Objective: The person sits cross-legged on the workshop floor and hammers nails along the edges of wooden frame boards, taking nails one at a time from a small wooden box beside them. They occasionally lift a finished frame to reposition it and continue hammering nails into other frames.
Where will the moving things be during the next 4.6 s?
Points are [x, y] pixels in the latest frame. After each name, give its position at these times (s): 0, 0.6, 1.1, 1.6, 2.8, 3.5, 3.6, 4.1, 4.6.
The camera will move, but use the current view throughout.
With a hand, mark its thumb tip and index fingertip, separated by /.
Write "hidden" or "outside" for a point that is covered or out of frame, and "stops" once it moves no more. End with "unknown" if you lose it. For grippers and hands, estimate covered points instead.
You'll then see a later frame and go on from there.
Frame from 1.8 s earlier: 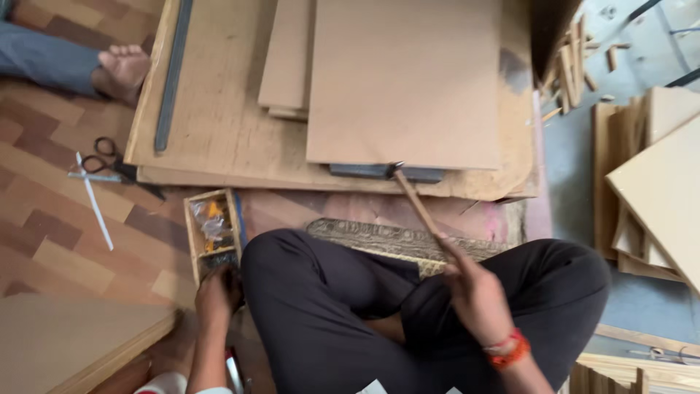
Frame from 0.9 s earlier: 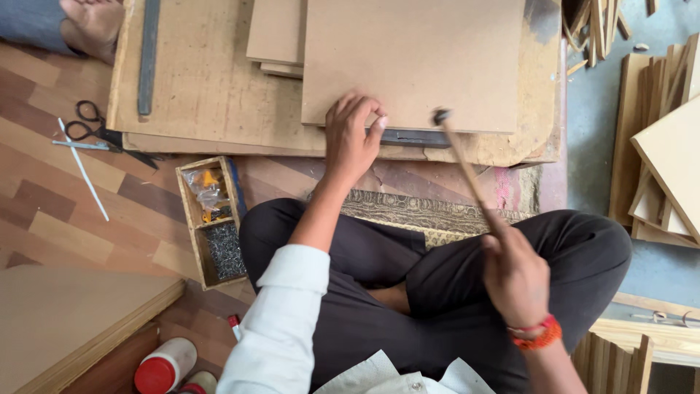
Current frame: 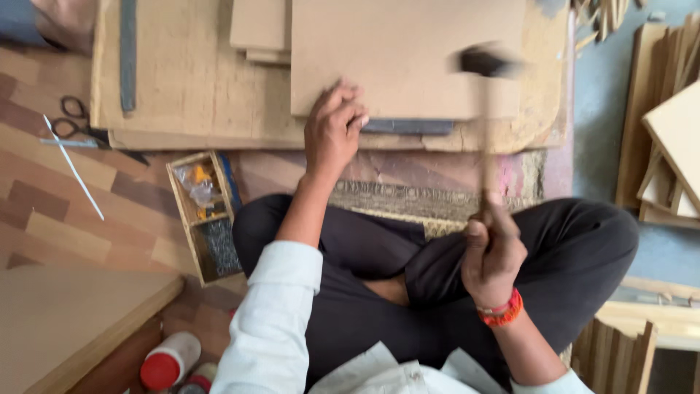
wooden-handled hammer: [486, 137] [431, 136] [504, 139] [565, 116] [468, 142] [427, 153] [423, 135] [417, 140] [437, 137]
wooden frame with MDF panel: [407, 53] [407, 53] [407, 53] [405, 52] [352, 52] stops
left hand: [362, 120]/[360, 117] [360, 116]/[357, 117] [363, 114]/[359, 114] [355, 123]/[370, 107] [219, 234]/[216, 230] [383, 105]/[377, 100] [384, 106]/[376, 103] [365, 105]/[368, 98] [367, 105]/[366, 100]
right hand: [469, 212]/[480, 184] [458, 215]/[459, 185] [476, 221]/[488, 193] [559, 194]/[575, 153] [491, 212]/[493, 174] [455, 222]/[455, 192] [453, 211]/[454, 180] [447, 217]/[446, 185] [458, 210]/[457, 181]

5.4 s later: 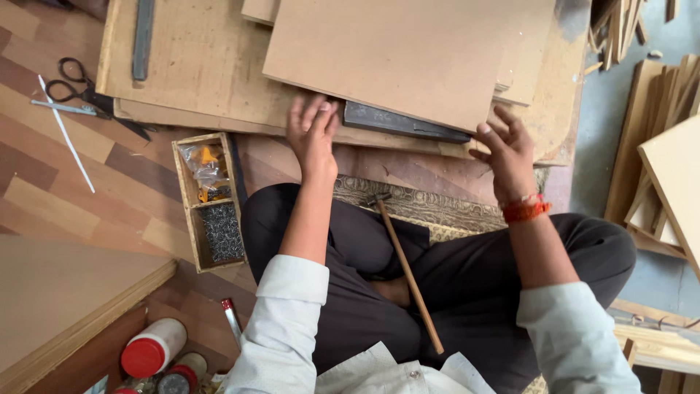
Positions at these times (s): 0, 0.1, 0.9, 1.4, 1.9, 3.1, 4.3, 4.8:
wooden frame with MDF panel: [392, 49] [393, 48] [419, 29] [398, 47] [344, 47] [373, 22] [392, 33] [388, 33]
left hand: [326, 104]/[300, 93] [336, 101]/[318, 87] [247, 126]/[258, 103] [231, 231]/[228, 222] [229, 230]/[228, 227] [216, 11]/[209, 8] [248, 31]/[236, 29] [244, 19]/[233, 19]
right hand: [483, 130]/[497, 108] [479, 117]/[499, 91] [372, 169]/[350, 138] [504, 125]/[519, 100] [439, 125]/[448, 103] [461, 137]/[470, 128] [518, 75]/[526, 66] [457, 139]/[467, 115]

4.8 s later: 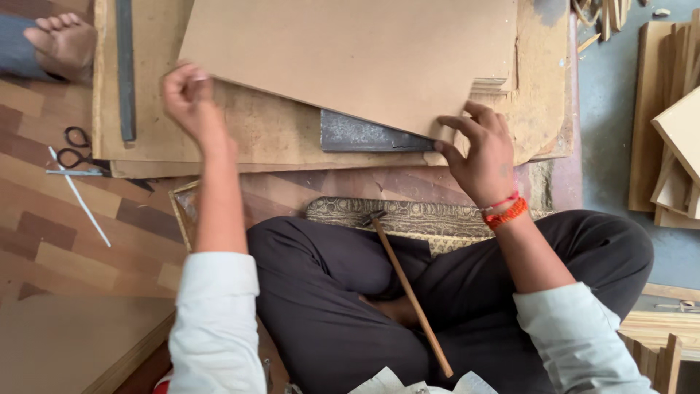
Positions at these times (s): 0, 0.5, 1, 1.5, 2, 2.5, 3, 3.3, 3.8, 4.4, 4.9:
wooden-handled hammer: [408, 290] [408, 290] [447, 163] [440, 153] [463, 140] [431, 159] [464, 163] [425, 188] [406, 303] stops
wooden frame with MDF panel: [345, 53] [282, 59] [282, 65] [282, 65] [282, 65] [282, 65] [282, 65] [281, 55] outside [153, 92] [139, 106]
left hand: [205, 63]/[194, 65] [385, 107]/[379, 103] [393, 111]/[389, 106] [394, 114]/[388, 107] [387, 118]/[383, 108] [378, 114]/[382, 102] [378, 109]/[383, 100] [365, 108]/[354, 91] [258, 73]/[245, 61] [198, 178]/[190, 155] [242, 241]/[240, 236]
right hand: [438, 145]/[444, 119] [412, 216]/[412, 181] [465, 238]/[470, 197] [465, 223]/[468, 192] [478, 224]/[488, 197] [460, 233]/[460, 202] [479, 229]/[487, 203] [455, 260]/[451, 219] [454, 242]/[490, 201] [360, 145]/[385, 79] [314, 149]/[295, 62]

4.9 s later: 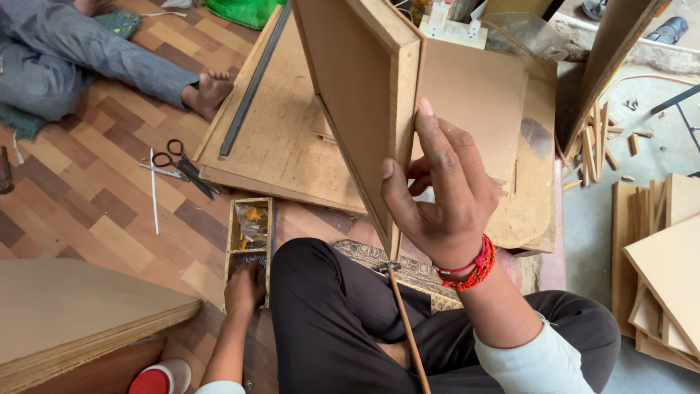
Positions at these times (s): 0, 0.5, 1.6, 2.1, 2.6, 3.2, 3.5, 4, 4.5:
wooden-handled hammer: [407, 326] [407, 326] [407, 326] [407, 326] [450, 234] [441, 226] [443, 229] [440, 223] [434, 204]
wooden frame with MDF panel: [363, 104] [361, 86] [420, 145] [418, 149] [418, 149] [418, 149] [414, 162] [408, 164] [408, 165]
left hand: [261, 270]/[261, 266] [258, 272]/[258, 269] [282, 202]/[277, 192] [335, 192]/[330, 190] [408, 196]/[403, 194] [410, 198]/[406, 196] [359, 184]/[315, 181] [375, 184]/[354, 175] [377, 185]/[355, 176]
right hand: [400, 155]/[424, 103] [385, 168]/[409, 119] [568, 197]/[567, 197] [421, 325]/[435, 294] [461, 301]/[467, 267] [453, 285]/[455, 255] [455, 288]/[458, 259] [458, 281]/[459, 252] [463, 272]/[461, 241]

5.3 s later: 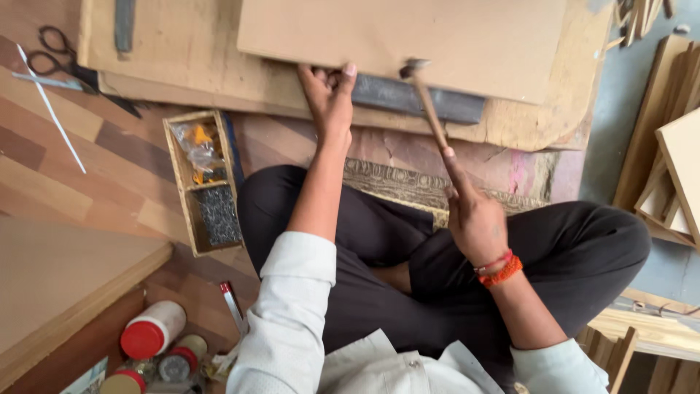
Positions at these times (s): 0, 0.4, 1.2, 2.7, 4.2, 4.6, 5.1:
wooden-handled hammer: [434, 123] [483, 137] [454, 141] [465, 129] [461, 117] [449, 147] [443, 131]
wooden frame with MDF panel: [399, 38] [422, 33] [506, 32] stops
left hand: [355, 64]/[318, 46] [298, 58]/[262, 44] [224, 213]/[226, 204] [415, 74]/[413, 72] [391, 76]/[392, 75] [346, 96]/[353, 70] [226, 209]/[213, 189]
right hand: [457, 190]/[462, 156] [474, 205]/[490, 167] [458, 203]/[466, 167] [477, 196]/[488, 162] [466, 201]/[473, 163] [459, 213]/[467, 180] [451, 200]/[458, 165]

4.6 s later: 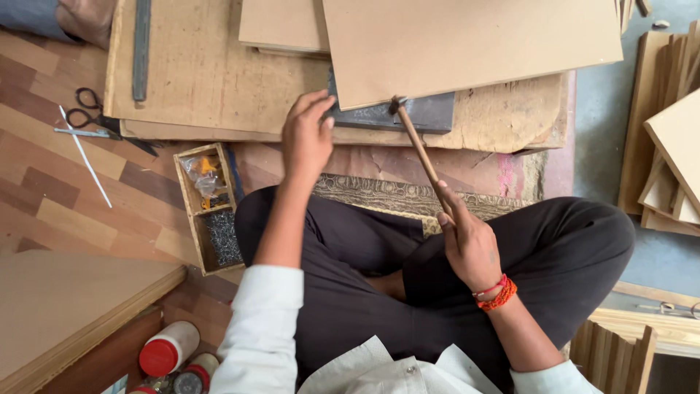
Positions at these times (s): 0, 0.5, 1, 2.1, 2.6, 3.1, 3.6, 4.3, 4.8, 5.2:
wooden-handled hammer: [421, 155] [414, 142] [415, 142] [416, 139] [386, 120] [407, 108] [400, 128] [443, 152] [501, 135] [532, 131]
wooden frame with MDF panel: [472, 42] [472, 42] [472, 42] [472, 42] [472, 42] [472, 42] [472, 42] [390, 44] [366, 57] [366, 57]
left hand: [330, 119]/[334, 96] [233, 231]/[221, 214] [229, 233]/[225, 232] [266, 146]/[264, 137] [357, 95]/[350, 91] [344, 102]/[345, 79] [343, 102]/[348, 84] [269, 91]/[261, 85] [231, 235]/[228, 228] [232, 234]/[228, 233]
right hand: [443, 217]/[445, 185] [434, 205]/[435, 171] [434, 206]/[436, 175] [431, 206]/[440, 169] [429, 191]/[423, 161] [433, 186]/[430, 158] [429, 198]/[423, 161] [459, 212]/[462, 177] [506, 209]/[514, 175] [545, 202]/[544, 161]

